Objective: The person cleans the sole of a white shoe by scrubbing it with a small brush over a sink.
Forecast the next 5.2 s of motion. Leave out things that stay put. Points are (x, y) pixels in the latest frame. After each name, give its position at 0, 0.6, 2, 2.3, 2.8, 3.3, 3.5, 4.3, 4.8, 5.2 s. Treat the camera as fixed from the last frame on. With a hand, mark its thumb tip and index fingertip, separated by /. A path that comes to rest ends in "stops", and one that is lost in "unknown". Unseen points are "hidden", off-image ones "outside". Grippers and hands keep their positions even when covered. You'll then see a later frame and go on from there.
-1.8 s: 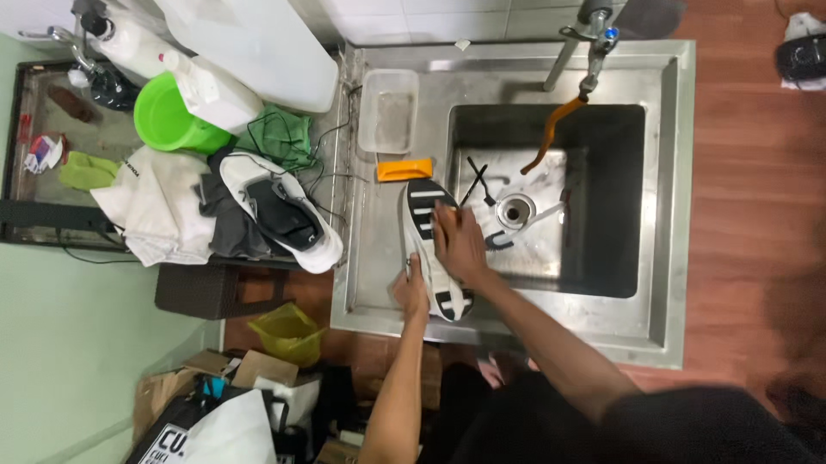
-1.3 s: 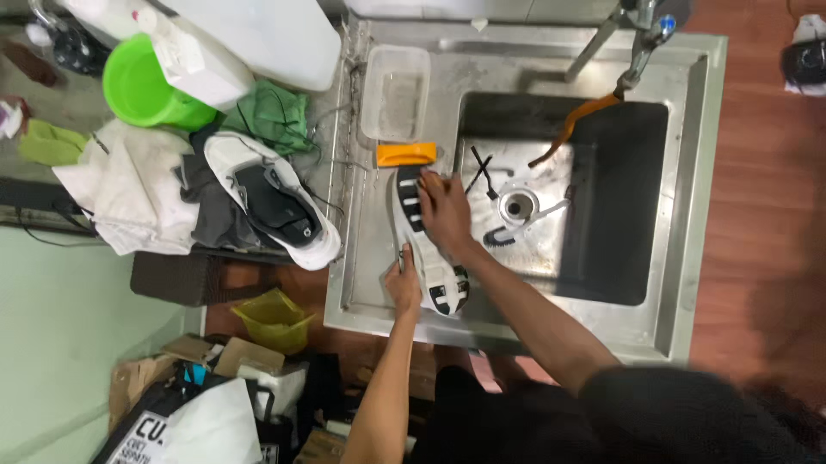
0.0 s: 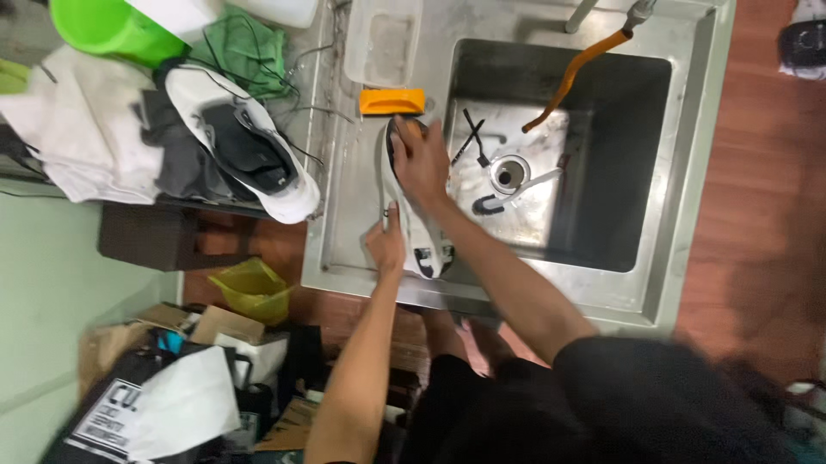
white sneaker with black-striped sole: (414, 202) (412, 201) (422, 232) (419, 237) (426, 232) (426, 228) (424, 233) (425, 237) (426, 226) (423, 234)
small wooden scrub brush: (412, 137) hidden hidden hidden hidden hidden hidden hidden hidden (450, 225)
left hand: (391, 205)/(398, 225) (391, 207)/(393, 222) (399, 229)/(399, 246) (395, 228)/(395, 246) (397, 228)/(397, 250) (402, 217)/(400, 228) (403, 218)/(405, 232) (397, 224)/(397, 230) (400, 217)/(400, 229) (396, 223)/(398, 231)
right hand: (394, 134)/(396, 115) (425, 220)/(431, 203) (419, 224)/(441, 218) (433, 162)/(444, 158) (431, 225)/(448, 225) (439, 207)/(452, 211) (457, 126)/(470, 135) (453, 120)/(456, 132) (436, 231)/(448, 238) (444, 225)/(459, 218)

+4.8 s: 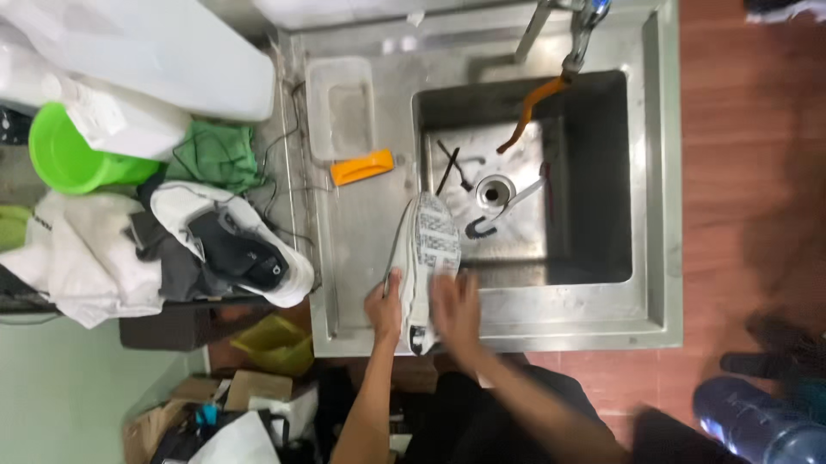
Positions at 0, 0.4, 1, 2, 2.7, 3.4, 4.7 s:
white sneaker with black-striped sole: (426, 271) (425, 277) (415, 226) (413, 239) stops
small wooden scrub brush: hidden (448, 271) hidden hidden hidden hidden (419, 280)
left hand: (400, 270)/(402, 277) (398, 273)/(401, 278) (388, 232)/(391, 241) (389, 246)/(393, 257) stops
right hand: (434, 286)/(446, 291) (441, 273)/(456, 262) (423, 241)/(439, 237) (395, 144)/(406, 136) (403, 228)/(413, 232) (422, 285)/(437, 284) (399, 289)/(402, 282)

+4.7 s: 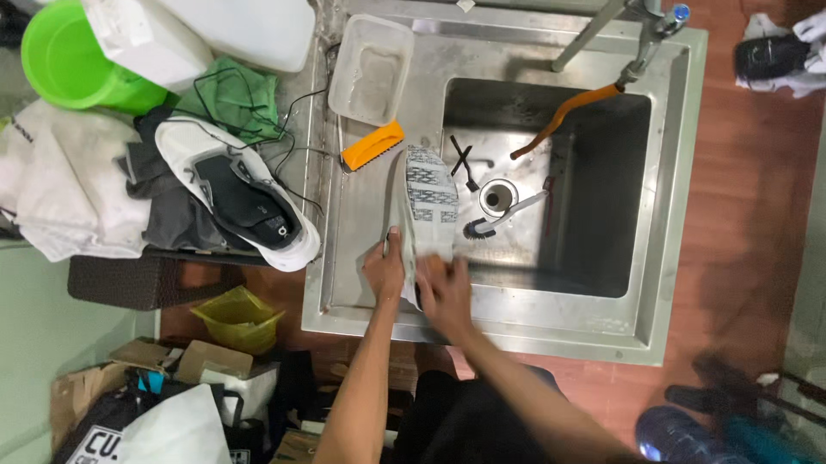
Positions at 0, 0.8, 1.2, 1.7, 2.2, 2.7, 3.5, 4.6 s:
small wooden scrub brush: (435, 269) (423, 230) (442, 266) (443, 242) (444, 215) (453, 280) (441, 289) (445, 310)
right hand: (414, 275)/(418, 269) (406, 239)/(399, 222) (425, 270)/(441, 270) (446, 263)/(458, 268) (432, 208)/(431, 193) (451, 290)/(452, 273) (454, 332)/(430, 298) (465, 338)/(425, 302)

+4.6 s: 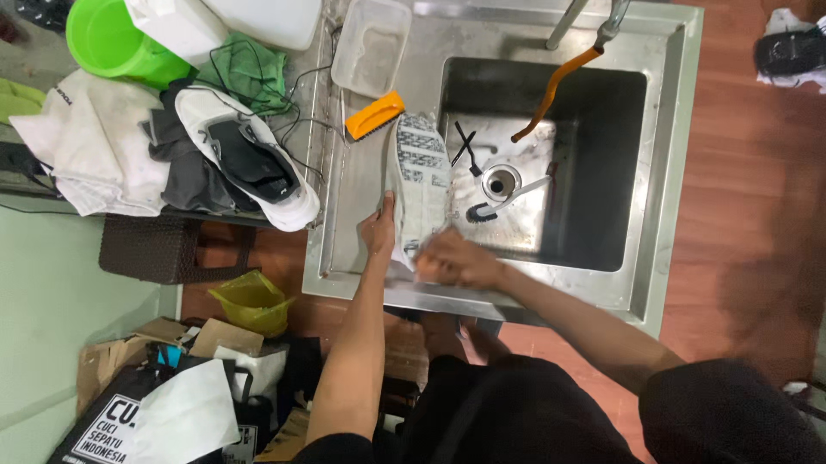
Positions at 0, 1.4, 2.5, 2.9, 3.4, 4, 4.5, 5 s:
white sneaker with black-striped sole: (419, 188) (418, 196) (426, 208) (428, 204) (425, 194) (428, 201) (432, 198) (428, 205)
small wooden scrub brush: (430, 264) (432, 254) (424, 113) (443, 125) (447, 137) (518, 165) (531, 154) (531, 154)
left hand: (395, 192)/(394, 209) (399, 193)/(398, 209) (404, 203)/(405, 221) (404, 205)/(406, 224) (401, 191)/(390, 225) (398, 195)/(398, 220) (404, 191)/(405, 218) (401, 191)/(403, 210)
right hand: (445, 287)/(413, 260) (434, 283)/(433, 242) (425, 112)/(418, 104) (446, 127)/(439, 139) (447, 142)/(442, 123) (525, 150)/(521, 159) (655, 47)/(675, 16) (533, 120)/(537, 118)

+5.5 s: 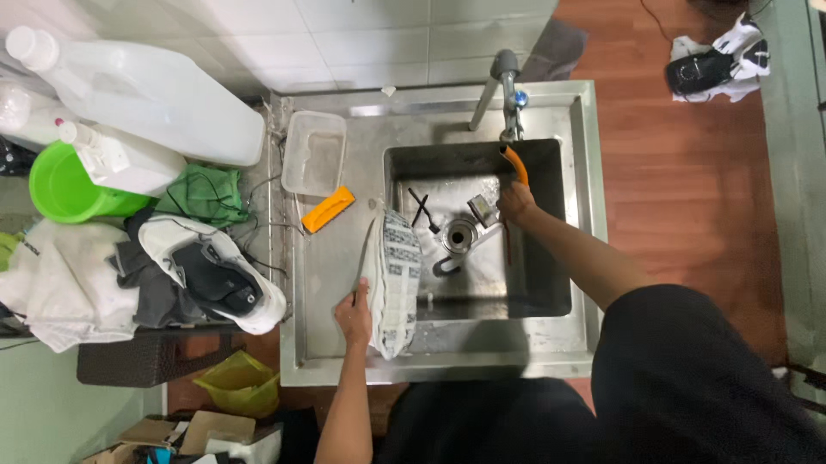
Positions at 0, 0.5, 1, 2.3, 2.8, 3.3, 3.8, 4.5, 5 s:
right hand: (512, 201)/(506, 192) (503, 210)/(509, 214) (510, 208)/(516, 211) (510, 207)/(519, 211) (512, 210)/(518, 214) (508, 211)/(517, 213) (504, 217)/(514, 213) (506, 209)/(513, 213) (498, 212)/(511, 213)

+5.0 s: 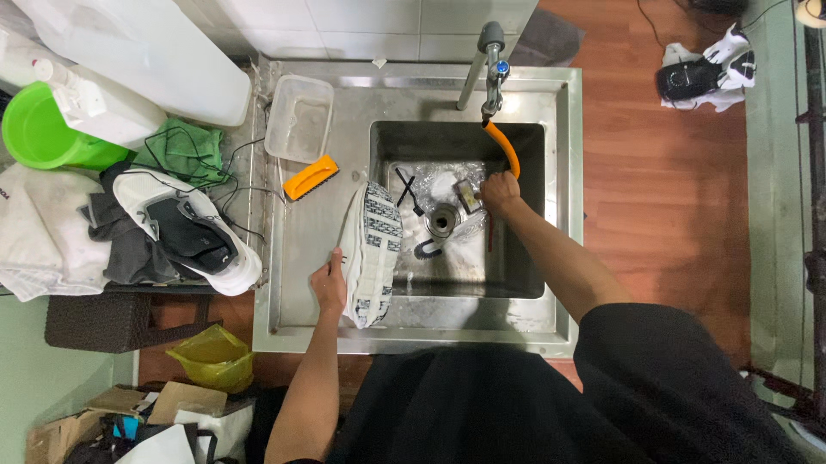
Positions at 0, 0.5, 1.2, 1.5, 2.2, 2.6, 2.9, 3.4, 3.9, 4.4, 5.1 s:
white sneaker with black-striped sole: (372, 254) (372, 254) (407, 226) (429, 214) (412, 216) (415, 221) (415, 227) (421, 231) (413, 233) (405, 232) (412, 200)
orange rubber hose: (511, 155) (512, 156) (494, 181) (503, 181) (495, 187) (493, 188) (496, 187) (501, 180) (508, 177) (507, 181) (502, 186)
left hand: (338, 252)/(345, 265) (338, 252)/(345, 265) (415, 231)/(387, 233) (438, 230)/(404, 214) (422, 230)/(396, 219) (425, 233)/(397, 219) (424, 238)/(398, 223) (427, 239)/(400, 223) (411, 223)/(386, 223) (399, 221)/(384, 225) (406, 200)/(391, 196)
right hand: (479, 195)/(491, 197) (489, 198)/(496, 199) (490, 249)/(496, 249) (486, 252)/(483, 252) (456, 248)/(446, 239) (450, 244)/(447, 238) (451, 237)/(443, 229) (453, 219)/(445, 209) (453, 207)/(446, 198) (450, 212)/(445, 206) (449, 228)/(442, 221)

